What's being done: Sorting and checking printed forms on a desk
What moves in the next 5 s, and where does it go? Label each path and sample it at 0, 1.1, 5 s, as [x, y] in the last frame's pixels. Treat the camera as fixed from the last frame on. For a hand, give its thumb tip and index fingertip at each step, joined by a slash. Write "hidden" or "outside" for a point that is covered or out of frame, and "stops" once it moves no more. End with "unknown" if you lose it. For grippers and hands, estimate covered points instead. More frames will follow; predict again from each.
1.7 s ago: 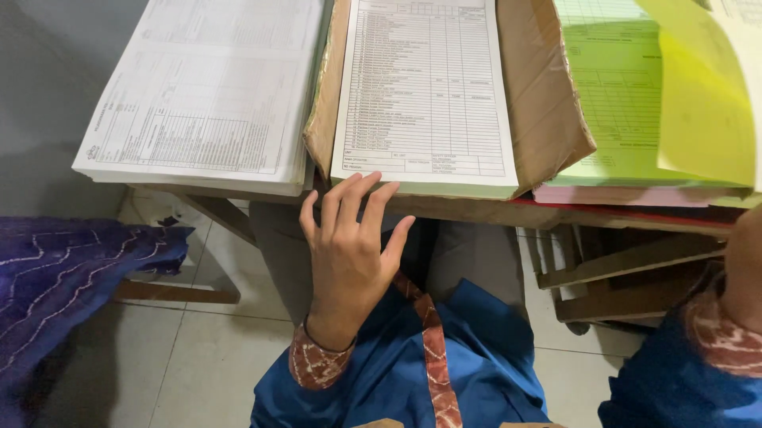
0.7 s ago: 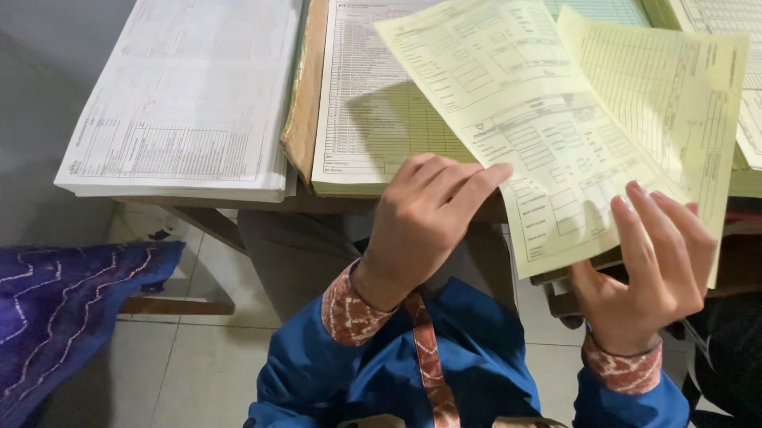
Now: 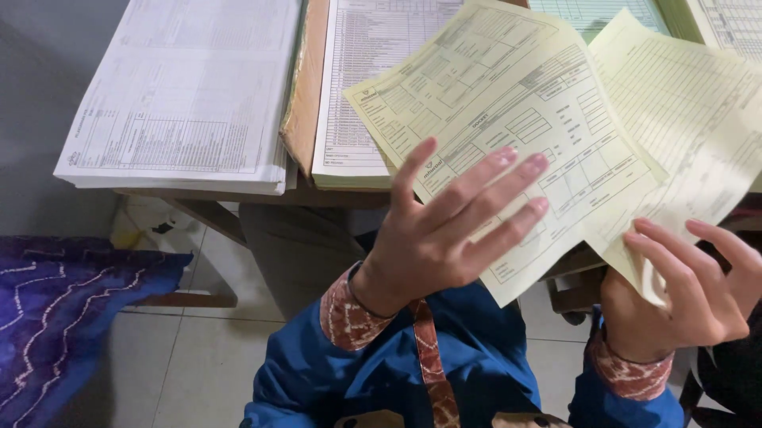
yellow form with boxed fields: [506, 137] [492, 141] [415, 109]
yellow lined form: [685, 137] [688, 139] [743, 128]
left hand: [538, 199]/[541, 193] [532, 211]/[538, 209] [458, 217]/[427, 156]
right hand: [609, 249]/[636, 235] [564, 248]/[587, 219] [682, 238]/[728, 197]

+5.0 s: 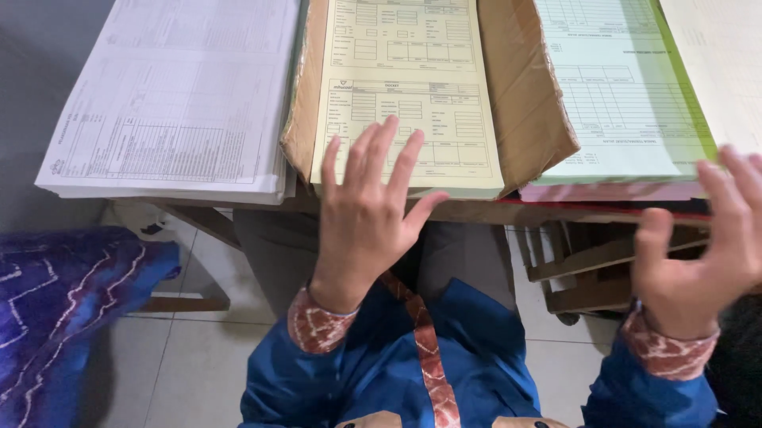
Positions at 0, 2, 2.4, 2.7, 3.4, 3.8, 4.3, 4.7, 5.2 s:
green form with two small tables: [613, 71] [650, 99] [508, 142] [494, 145] [491, 161] [423, 188] [387, 119] [406, 68] [426, 61]
left hand: [448, 192]/[418, 131] [427, 235]/[423, 202] [369, 101]/[407, 78] [403, 181]/[405, 186] [420, 302]/[411, 301] [488, 351]/[492, 341] [472, 213]/[483, 209] [412, 173]/[417, 144] [402, 133]/[411, 119]
right hand: [661, 205]/[703, 165] [725, 165]/[704, 152] [597, 257]/[622, 219] [675, 169]/[683, 133] [685, 175]/[692, 138] [534, 199]/[561, 170] [527, 199]/[526, 197] [496, 178]/[512, 164] [504, 148]/[515, 142]

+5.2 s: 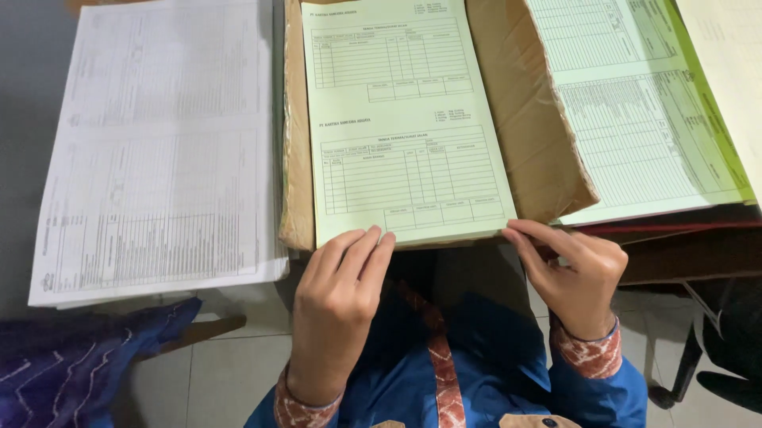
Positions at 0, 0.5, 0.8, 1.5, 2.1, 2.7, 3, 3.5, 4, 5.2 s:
white checklist form: [164, 137] [164, 137] [164, 137] [164, 137] [175, 188] [539, 163] [655, 171] [575, 220] [508, 218] [451, 136]
left hand: [380, 247]/[389, 235] [366, 228]/[369, 139] [372, 228]/[362, 142] [303, 283]/[231, 212] [98, 401]/[99, 386] [476, 398]/[500, 419] [534, 384]/[547, 392] [476, 279]/[478, 276] outside/[530, 411] [489, 288]/[518, 266]
right hand: [502, 231]/[515, 225] [513, 226]/[571, 212] [519, 220]/[580, 200] [529, 231]/[565, 221] [533, 267]/[569, 258] outside outside outside outside [652, 304]/[666, 296]

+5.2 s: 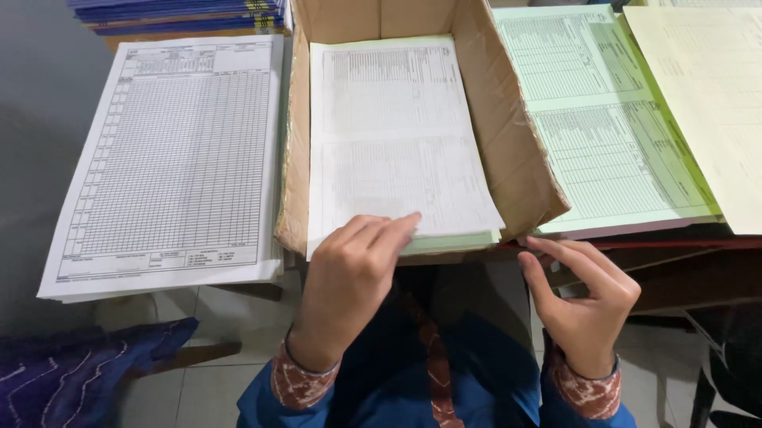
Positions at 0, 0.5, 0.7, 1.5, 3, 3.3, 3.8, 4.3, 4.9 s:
yellow lined form: [708, 107] [708, 107] [708, 107] [708, 107] [729, 106] [736, 106] [559, 165] [444, 201] [397, 187]
green form with two small tables: [452, 241] [464, 232] [459, 216] [417, 166] hidden hidden hidden hidden hidden
white checklist form: [393, 143] [391, 139] [386, 154] [372, 137] [402, 153] stops
left hand: [400, 235]/[414, 212] [434, 268]/[420, 243] [419, 245]/[415, 238] [390, 208]/[388, 182] [383, 263]/[352, 198] [400, 269]/[380, 234] [525, 249]/[568, 216] [392, 308]/[346, 242] [440, 294]/[420, 242]
right hand: [522, 250]/[531, 243] [515, 242]/[517, 241] [518, 240]/[520, 238] [484, 245]/[487, 232] [757, 238]/outside outside [638, 248]/[611, 249] [551, 247]/[538, 261] [523, 289]/[528, 260]

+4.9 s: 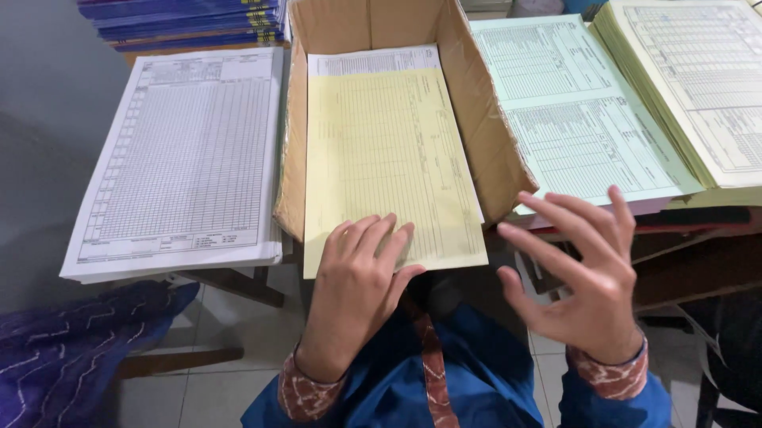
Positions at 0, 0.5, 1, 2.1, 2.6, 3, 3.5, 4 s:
yellow lined form: [387, 169] [384, 136] [384, 136] [384, 136] [384, 136] [384, 136] [384, 136] hidden
green checklist form: [571, 105] [571, 105] [575, 112] [578, 97] [496, 133] [457, 151] [386, 165] [363, 143]
left hand: [428, 268]/[409, 222] [439, 257]/[405, 204] [430, 252]/[398, 206] [425, 261]/[402, 214] [423, 247]/[397, 201] [375, 251]/[392, 238] [381, 287]/[370, 256] [388, 270]/[367, 228]
right hand: [500, 258]/[503, 229] [559, 220]/[548, 200] [584, 209]/[562, 203] [630, 170]/[626, 174] [518, 218]/[500, 228] [461, 251]/[454, 253] [430, 245]/[420, 246] [399, 264]/[398, 239]

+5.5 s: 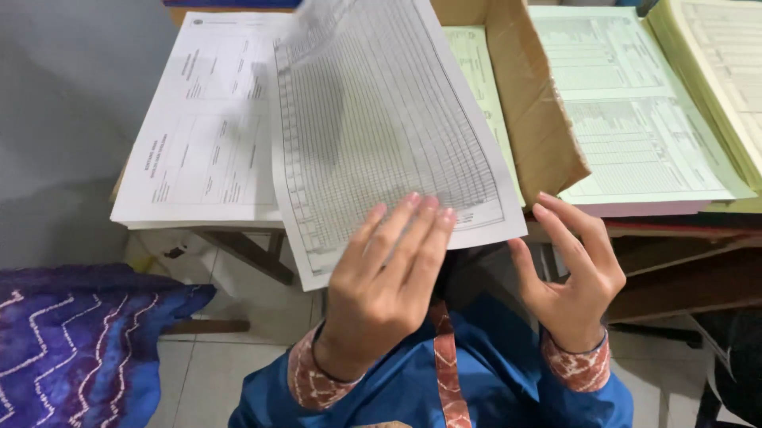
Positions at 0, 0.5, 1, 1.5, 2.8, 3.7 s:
white grid form: [381, 137] [437, 135] [417, 127] [422, 108] [432, 100] [432, 100]
left hand: [439, 233]/[447, 212] [487, 242]/[499, 228] [447, 212]/[468, 197] [442, 213]/[434, 178] [413, 211]/[411, 187] [420, 222]/[421, 196]
right hand: [516, 231]/[535, 210] [539, 232]/[526, 227] [505, 214]/[507, 204] [504, 203]/[507, 196] unknown

